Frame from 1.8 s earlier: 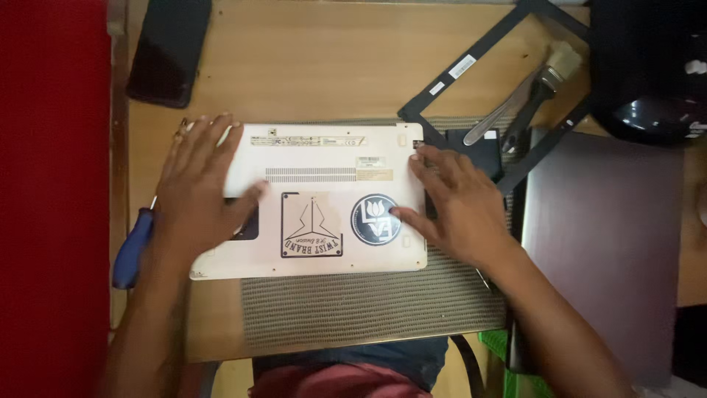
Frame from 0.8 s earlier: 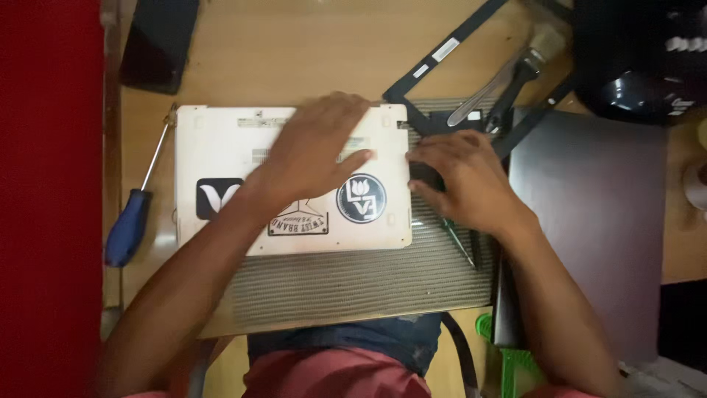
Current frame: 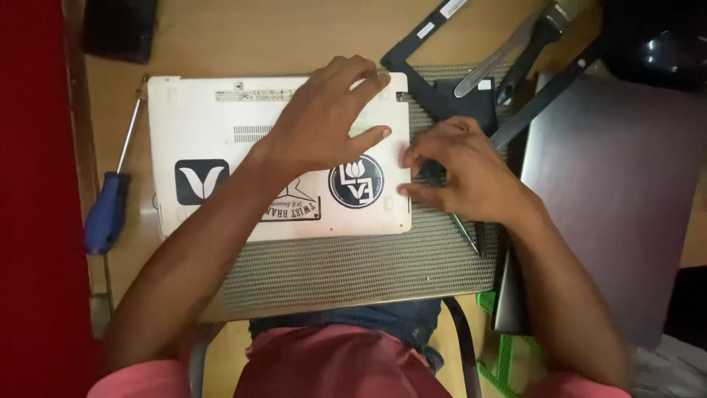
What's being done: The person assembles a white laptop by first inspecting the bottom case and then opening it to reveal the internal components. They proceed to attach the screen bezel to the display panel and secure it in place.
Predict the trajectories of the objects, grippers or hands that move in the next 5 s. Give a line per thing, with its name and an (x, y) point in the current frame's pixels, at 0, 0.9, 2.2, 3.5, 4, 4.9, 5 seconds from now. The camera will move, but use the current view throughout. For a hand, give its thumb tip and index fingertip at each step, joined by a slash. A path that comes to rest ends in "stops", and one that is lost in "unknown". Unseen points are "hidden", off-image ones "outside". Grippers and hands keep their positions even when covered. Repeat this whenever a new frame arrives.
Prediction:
white laptop with stickers: (281, 156) (275, 163) (277, 164) (290, 157) (278, 160) (274, 229) (268, 206)
left hand: (385, 132)/(385, 82) (386, 121)/(382, 82) (171, 140)/(162, 140) (214, 189)/(160, 146) (170, 125)/(146, 107) (98, 237)/(97, 199) (77, 210)/(66, 170)
right hand: (399, 196)/(408, 173) (397, 203)/(400, 185) (365, 120)/(379, 89) (179, 110)/(179, 87) (153, 94)/(148, 69) (440, 218)/(461, 157) (428, 186)/(447, 151)

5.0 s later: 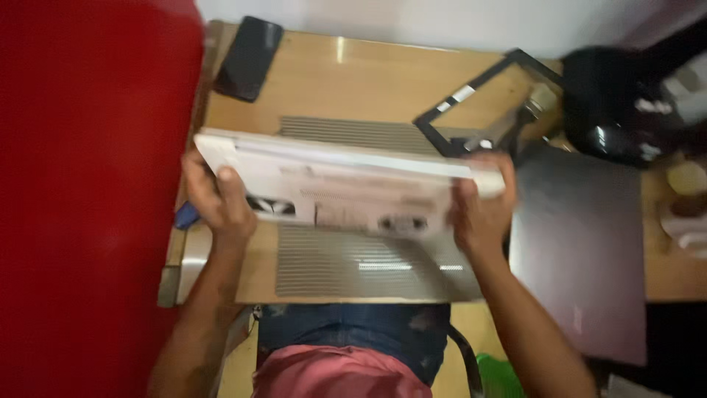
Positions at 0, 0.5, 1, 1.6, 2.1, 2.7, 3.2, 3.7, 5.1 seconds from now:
white laptop with stickers: (348, 188) (354, 144) (353, 148) (358, 151) (365, 150) (355, 130) (421, 119) (413, 108) (380, 116)
left hand: (228, 171)/(220, 149) (237, 135)/(208, 102) (267, 140)/(212, 107) (293, 139)/(239, 116) (362, 163)/(310, 110) (369, 133)/(300, 107) (366, 128)/(311, 104) (358, 115)/(331, 92) (336, 77)/(306, 35)
right hand: (459, 182)/(467, 169) (482, 129)/(473, 104) (481, 128)/(484, 114) (461, 145)/(481, 124) (496, 137)/(473, 122) (462, 154)/(460, 129) (500, 130)/(532, 114) (456, 90)/(490, 69) (437, 123)/(457, 96)

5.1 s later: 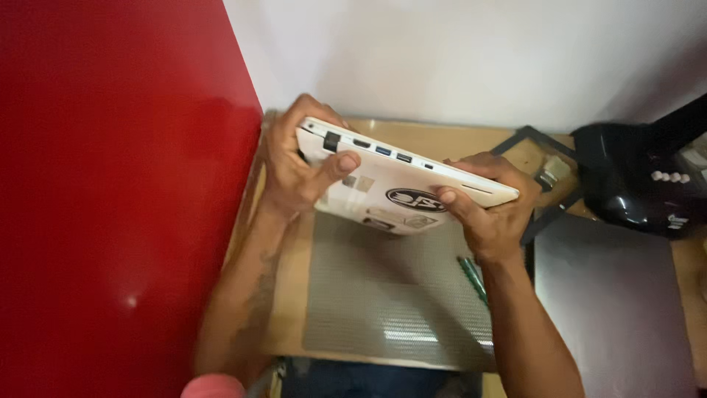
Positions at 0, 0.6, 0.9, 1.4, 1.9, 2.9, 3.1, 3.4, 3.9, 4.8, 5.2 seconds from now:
white laptop with stickers: (392, 185) (384, 190) (359, 180) (351, 193) (345, 184) (317, 227) (342, 228) (382, 203) (448, 188) (468, 200) (475, 195)
left hand: (356, 159)/(337, 130) (292, 151)/(328, 143) (260, 141)/(304, 126) (268, 167)/(291, 146) (273, 164)/(293, 145) (215, 190)/(257, 154) (233, 184)/(278, 168) (288, 174)/(312, 148) (385, 219)/(400, 188) (432, 236)/(434, 193) (441, 233)/(446, 187)
right hand: (442, 190)/(458, 167) (431, 203)/(450, 176) (407, 201)/(423, 172) (377, 222)/(397, 195) (375, 211)/(395, 195) (341, 282)/(360, 235) (373, 279)/(383, 234) (419, 226)/(444, 209) (539, 167)/(536, 137) (499, 190)/(494, 161) (511, 181)/(508, 157)

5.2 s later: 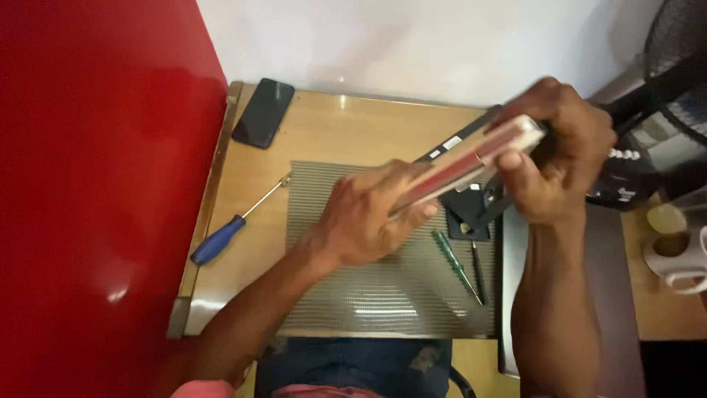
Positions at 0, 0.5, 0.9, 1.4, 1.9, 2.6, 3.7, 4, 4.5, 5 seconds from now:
white laptop with stickers: (464, 169) (458, 194) (426, 194) (418, 190) (420, 192) (432, 211) (442, 168) (441, 152) (497, 163) (484, 157)
left hand: (430, 208)/(432, 163) (489, 215)/(497, 103) (453, 212)/(467, 130) (440, 212)/(454, 138) (435, 222)/(452, 158) (456, 242)/(479, 188) (474, 166)/(428, 159) (465, 151)/(432, 118) (383, 257)/(384, 215) (365, 236)/(368, 202)
right hand: (503, 153)/(497, 131) (520, 162)/(528, 125) (470, 169)/(474, 147) (462, 178)/(465, 160) (477, 94)/(473, 81) (491, 69)/(490, 80) (528, 66)/(518, 92) (544, 60)/(537, 98) (560, 72)/(547, 86) (571, 94)/(550, 99)

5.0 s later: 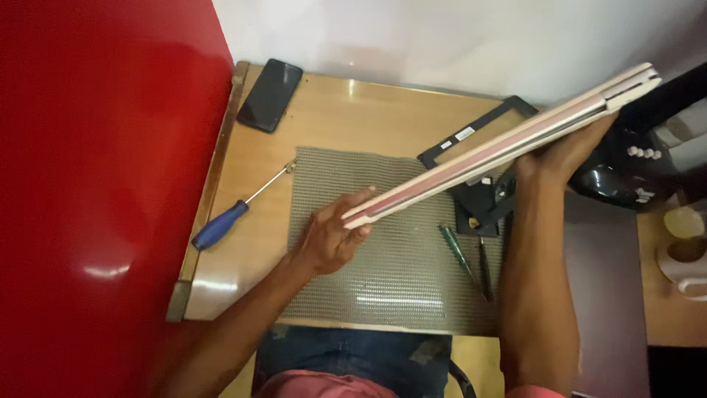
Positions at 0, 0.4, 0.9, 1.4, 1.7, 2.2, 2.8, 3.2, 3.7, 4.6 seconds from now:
white laptop with stickers: (503, 149) (457, 164) (414, 186) (363, 210) (386, 211) (399, 211) (379, 219) (373, 218) (362, 209) (346, 216)
left hand: (371, 227)/(375, 192) (314, 192)/(312, 181) (295, 173)/(303, 173) (283, 173)/(290, 160) (286, 175)/(292, 154) (291, 178)/(295, 157) (276, 176)/(298, 157) (285, 176)/(303, 158) (300, 188)/(308, 170) (283, 169)/(276, 151)
right hand: (604, 84)/(577, 89) (613, 141)/(565, 152) (503, 226)/(524, 216) (416, 277)/(444, 272) (452, 273)/(473, 265) (474, 260)/(486, 254) (441, 287)/(456, 259) (428, 286)/(443, 276) (425, 304)/(440, 258) (437, 303)/(423, 282)

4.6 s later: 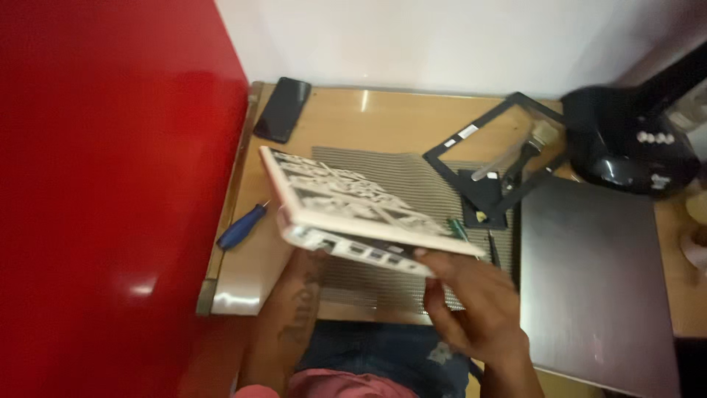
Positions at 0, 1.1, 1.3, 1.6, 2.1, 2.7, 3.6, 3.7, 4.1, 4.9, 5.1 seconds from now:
white laptop with stickers: (353, 212) (379, 134) (384, 135) (396, 139) (407, 151) (390, 170) (394, 163) (393, 166) (384, 182) (368, 181) (367, 177)
left hand: (298, 176)/(291, 162) (293, 116)/(307, 120) (290, 122)/(305, 123) (301, 124)/(310, 117) (313, 125)/(306, 109) (303, 135)/(281, 119) (308, 121)/(305, 127) (303, 121)/(304, 128) (291, 144)/(289, 154) (278, 130)/(280, 126) (275, 121)/(282, 116)
right hand: (435, 278)/(419, 259) (389, 135)/(418, 128) (391, 135)/(428, 134) (413, 144)/(446, 152) (493, 174)/(511, 174) (495, 185)/(495, 197) (488, 183)/(492, 175) (482, 190)/(488, 176) (488, 245)/(471, 201) (438, 191)/(446, 179) (430, 197)/(425, 187)

